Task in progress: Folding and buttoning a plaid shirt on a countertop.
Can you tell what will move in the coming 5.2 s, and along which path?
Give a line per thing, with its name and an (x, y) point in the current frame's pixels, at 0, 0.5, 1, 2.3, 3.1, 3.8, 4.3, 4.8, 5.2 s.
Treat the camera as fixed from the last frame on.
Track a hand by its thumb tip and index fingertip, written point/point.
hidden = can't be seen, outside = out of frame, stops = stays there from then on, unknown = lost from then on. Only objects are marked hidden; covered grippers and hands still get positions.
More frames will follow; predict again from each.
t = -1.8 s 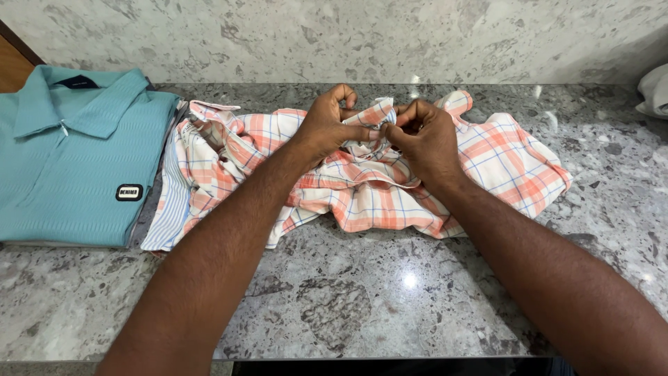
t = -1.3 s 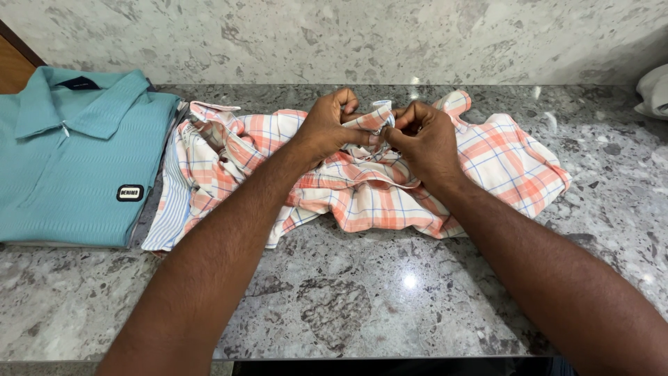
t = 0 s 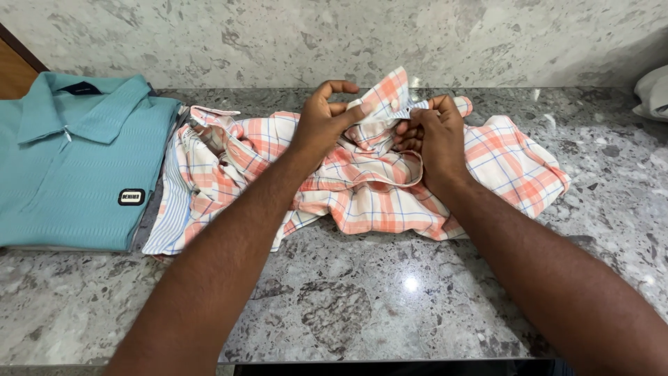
left hand: (367, 107)/(357, 92) (372, 108)/(367, 103) (374, 125)/(378, 104) (382, 136)/(373, 126) (370, 139)/(375, 124) (376, 134)/(375, 130) (374, 136)/(371, 130) (377, 134)/(374, 135) (373, 132)/(371, 127)
right hand: (417, 111)/(423, 110) (434, 94)/(438, 101) (387, 126)/(389, 108) (382, 132)/(390, 122) (378, 141)/(386, 131) (384, 126)/(391, 118) (383, 131)/(390, 122) stops

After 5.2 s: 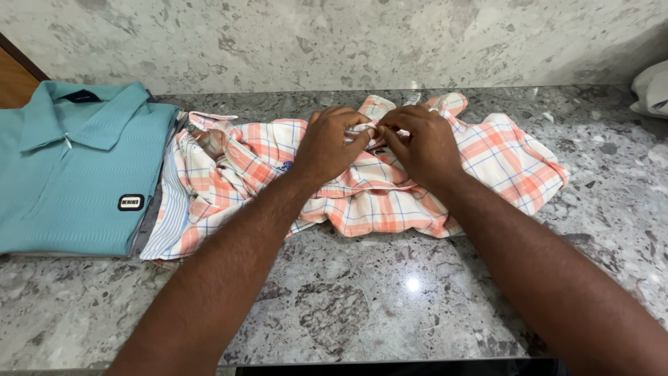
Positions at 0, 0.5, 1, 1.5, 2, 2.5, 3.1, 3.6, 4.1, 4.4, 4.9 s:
orange and white plaid shirt: (360, 187) (361, 187) (361, 188) (359, 187) (404, 154) (413, 153) (412, 133) (423, 128) (414, 137) (410, 152) (423, 158)
left hand: (371, 133)/(369, 128) (369, 131)/(372, 121) (365, 135)/(367, 126) (357, 123)/(356, 106) (297, 119)/(300, 96) (263, 138)/(220, 112) (256, 141)/(242, 101) (283, 134)/(279, 98) (269, 134)/(272, 109) (265, 126)/(272, 134) (339, 133)/(339, 128)
right hand: (382, 132)/(384, 124) (376, 133)/(382, 116) (393, 112)/(398, 110) (378, 133)/(386, 98) (432, 139)/(424, 117) (394, 155)/(386, 129) (460, 112)/(460, 113) (356, 150)/(358, 124) (337, 175)/(336, 159) (399, 128)/(389, 145) (416, 89)/(407, 103)

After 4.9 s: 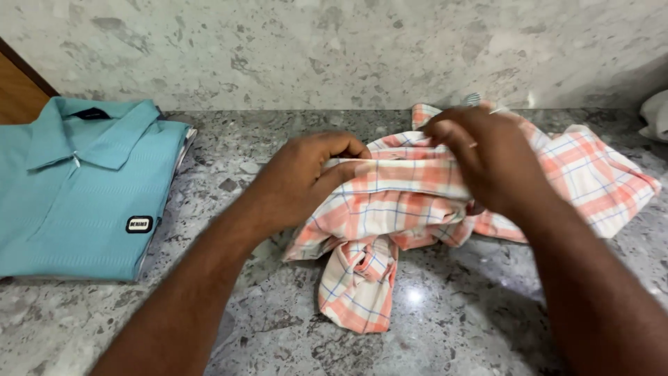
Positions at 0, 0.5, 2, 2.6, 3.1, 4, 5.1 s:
orange and white plaid shirt: (449, 193) (467, 204) (455, 205) (453, 210) (456, 204) stops
left hand: (365, 169)/(363, 162) (374, 182)/(365, 189) (313, 141)/(274, 170) (382, 185)/(369, 187) (358, 177)/(349, 178) (303, 139)/(268, 168) (356, 174)/(343, 179)
right hand: (440, 123)/(428, 134) (387, 162)/(403, 167) (435, 143)/(446, 154) (398, 164)/(417, 171) (448, 139)/(468, 155) (436, 144)/(444, 155) (446, 141)/(448, 140)

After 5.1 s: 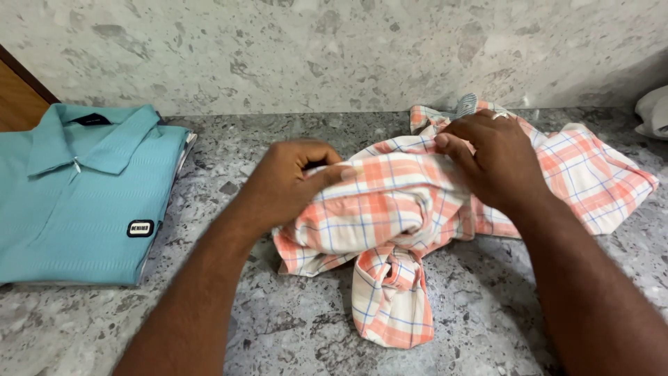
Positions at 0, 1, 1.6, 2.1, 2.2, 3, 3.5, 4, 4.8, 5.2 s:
orange and white plaid shirt: (449, 198) (451, 202) (459, 187) (463, 193) (463, 198) (452, 206) (462, 202) (452, 205) stops
left hand: (351, 175)/(338, 179) (315, 153)/(309, 171) (374, 163)/(357, 185) (316, 139)/(283, 168) (288, 124)/(270, 168) (309, 128)/(291, 170) (383, 178)/(365, 190) (344, 158)/(315, 183) (363, 177)/(330, 204) (318, 149)/(280, 181)
right hand: (438, 140)/(440, 139) (414, 162)/(432, 174) (363, 192)/(380, 174) (395, 226)/(423, 216) (409, 195)/(432, 201) (414, 175)/(428, 184) (388, 195)/(397, 190) (449, 147)/(468, 172) (402, 183)/(422, 198) (443, 148)/(444, 155)

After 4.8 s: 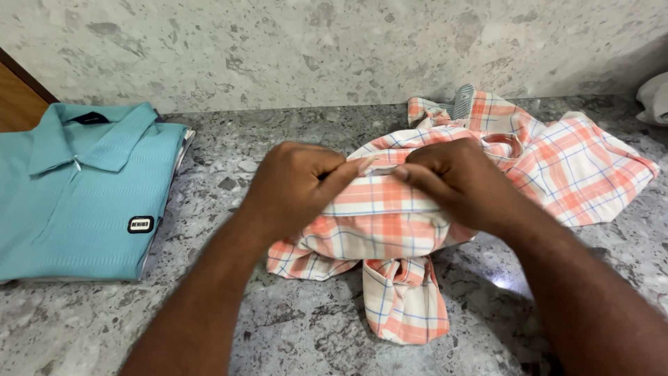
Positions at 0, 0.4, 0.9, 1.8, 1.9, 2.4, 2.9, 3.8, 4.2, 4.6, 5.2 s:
orange and white plaid shirt: (449, 193) (449, 193) (465, 185) (440, 190) (438, 190) (440, 193) (449, 187) (456, 185) stops
left hand: (359, 167)/(327, 194) (314, 140)/(278, 173) (389, 165)/(370, 185) (277, 120)/(242, 153) (282, 128)/(249, 152) (292, 129)/(276, 145) (324, 155)/(316, 146) (370, 185)/(364, 159) (361, 191)/(363, 162) (361, 189)/(360, 166) (366, 181)/(362, 171)
right hand: (398, 172)/(419, 188) (440, 137)/(441, 144) (375, 188)/(385, 183) (439, 149)/(462, 155) (454, 149)/(481, 153) (445, 146)/(431, 141) (366, 201)/(376, 172) (376, 187)/(373, 174) (376, 189)/(376, 174) (377, 182)/(382, 167) (376, 182)/(379, 172)

